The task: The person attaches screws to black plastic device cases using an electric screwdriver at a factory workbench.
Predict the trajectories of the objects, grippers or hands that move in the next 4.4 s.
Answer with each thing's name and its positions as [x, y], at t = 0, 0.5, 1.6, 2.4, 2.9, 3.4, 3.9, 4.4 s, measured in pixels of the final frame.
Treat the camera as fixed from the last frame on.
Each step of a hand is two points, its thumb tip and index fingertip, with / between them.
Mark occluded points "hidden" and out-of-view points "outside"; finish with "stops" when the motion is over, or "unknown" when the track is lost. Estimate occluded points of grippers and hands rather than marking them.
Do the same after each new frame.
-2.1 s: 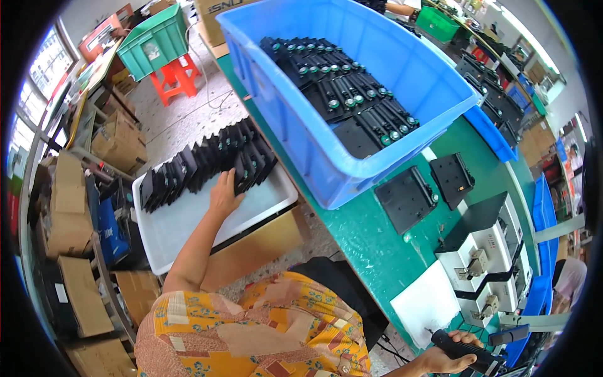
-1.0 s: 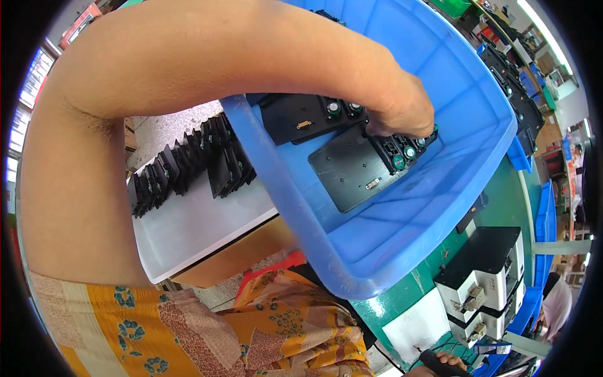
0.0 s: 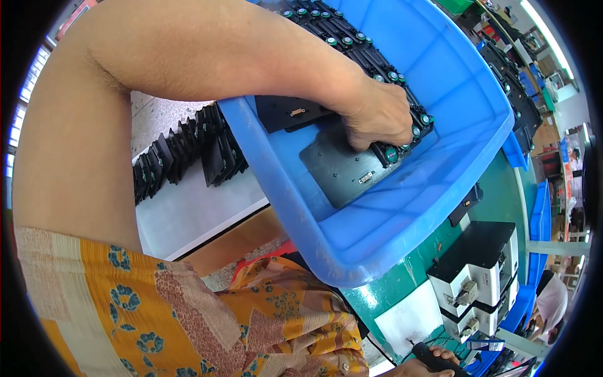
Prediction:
black plastic device case: [347, 165] [347, 165] [347, 165] [347, 165] [347, 165] [347, 165] [347, 166] [373, 118]
left hand: [360, 137]/[377, 132] [352, 140]/[368, 135] [341, 145]/[362, 143] [343, 145]/[363, 145] [342, 149]/[370, 153] [343, 147]/[366, 145] [341, 131]/[366, 133] [362, 75]/[379, 64]
right hand: [456, 374]/[451, 357] [451, 372]/[451, 358] [441, 368]/[446, 357] [436, 370]/[442, 359] [440, 368]/[446, 357] stops

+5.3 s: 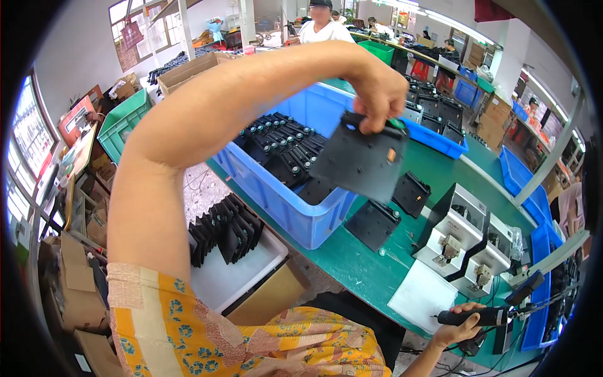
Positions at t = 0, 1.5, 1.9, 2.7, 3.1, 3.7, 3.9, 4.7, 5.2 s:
black electric screwdriver: [474, 318] [479, 327] [478, 330] [473, 320] [478, 322] [491, 343] [489, 346] [479, 323] [475, 320]
black plastic device case: [363, 158] [413, 295] [411, 307] [414, 293] [415, 282] [416, 290] [413, 291] [420, 286] [420, 286]
left hand: [364, 130]/[365, 114] [428, 299]/[436, 307] [435, 308]/[436, 307] [401, 323]/[426, 281] [400, 311]/[421, 277] [385, 305]/[406, 282] [384, 302]/[403, 282] [401, 306]/[420, 287] [412, 305]/[424, 300]
right hand: [478, 314]/[482, 302] [477, 331]/[483, 311] [481, 331]/[482, 315] [487, 317]/[481, 309] [483, 325]/[483, 311] [481, 344]/[489, 328] [477, 347]/[486, 329] [494, 355]/[492, 308] [486, 355]/[488, 305]

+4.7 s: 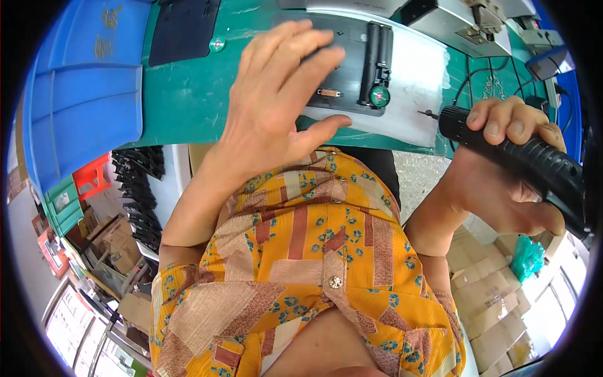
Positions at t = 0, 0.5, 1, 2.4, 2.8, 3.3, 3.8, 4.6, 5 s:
black electric screwdriver: [523, 158] [511, 147] [510, 141] [500, 134] stops
left hand: [330, 109]/[340, 61] [349, 101]/[367, 86] [361, 113]/[384, 99] [357, 101]/[377, 84] [359, 105]/[376, 83] [356, 95]/[373, 84] [355, 99]/[384, 89] [372, 81]/[393, 82] [369, 84]/[388, 83]
right hand: [544, 264]/[553, 136] [533, 253]/[540, 118] [518, 247]/[526, 110] [528, 234]/[529, 108] [523, 238]/[526, 109] [518, 238]/[523, 109] [519, 246]/[527, 114] [519, 238]/[522, 109] [522, 244]/[528, 107]

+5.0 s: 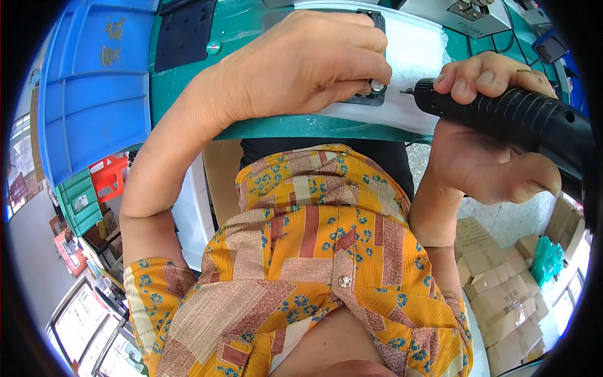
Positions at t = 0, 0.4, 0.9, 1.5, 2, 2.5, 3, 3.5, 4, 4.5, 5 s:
black electric screwdriver: [505, 115] [503, 114] [501, 112] [501, 113] [502, 111] [504, 113] [504, 112] [521, 124] [540, 139] [540, 61] [499, 45]
left hand: [361, 74]/[379, 71] [365, 66]/[380, 64] [363, 69]/[383, 71] [340, 76]/[354, 64] [348, 88]/[362, 77] [334, 93]/[349, 84] [359, 88]/[374, 77] [342, 106]/[365, 91] [357, 116]/[369, 93] [378, 128]/[372, 112] [386, 119]/[380, 102]
right hand: [536, 242]/[529, 74] [512, 291]/[534, 137] [524, 263]/[531, 107] [533, 235]/[528, 79] [534, 238]/[526, 76] [536, 239]/[529, 79] [546, 231]/[528, 76] unknown

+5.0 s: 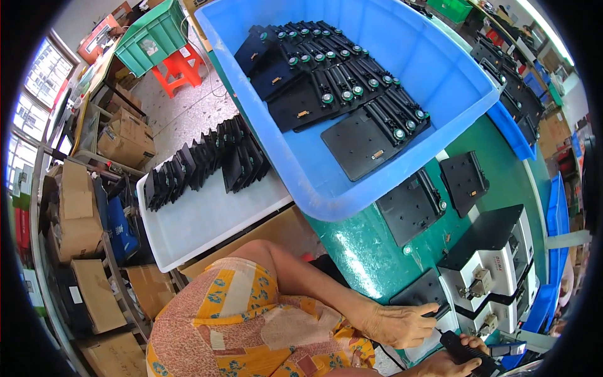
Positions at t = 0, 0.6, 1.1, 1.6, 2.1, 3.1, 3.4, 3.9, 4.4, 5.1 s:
black electric screwdriver: [468, 356] [483, 364] [501, 328] [502, 320] [506, 321] [505, 325] [505, 322] [490, 344] [462, 368] [460, 362]
left hand: [406, 343]/[411, 335] [400, 338]/[410, 335] [401, 340]/[413, 336] [400, 340]/[413, 337] [403, 338]/[414, 335] [403, 338]/[415, 335] [403, 339]/[415, 336] [399, 340]/[416, 336] [396, 333]/[416, 334] [394, 335]/[415, 334]
right hand: [480, 366]/[483, 346] outside/[509, 357] outside/[522, 330] outside/[517, 320] outside/[525, 320] outside/[528, 326] outside/[522, 320] outside/[511, 338] outside/[485, 364] outside/[483, 358]

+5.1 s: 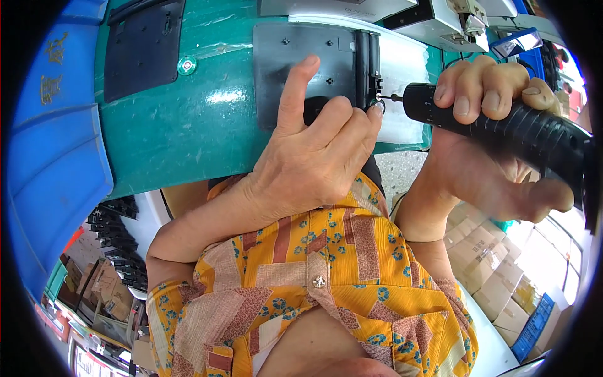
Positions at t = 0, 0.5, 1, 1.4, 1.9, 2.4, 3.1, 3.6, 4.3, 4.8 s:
black electric screwdriver: [497, 123] [501, 124] [545, 151] hidden hidden hidden hidden hidden [551, 59] [527, 120]
left hand: [346, 145]/[371, 115] [349, 146]/[366, 118] [359, 144]/[368, 120] [361, 141]/[368, 128] unknown
right hand: [555, 242]/[546, 100] [537, 276]/[535, 93] [560, 263]/[574, 116] unknown

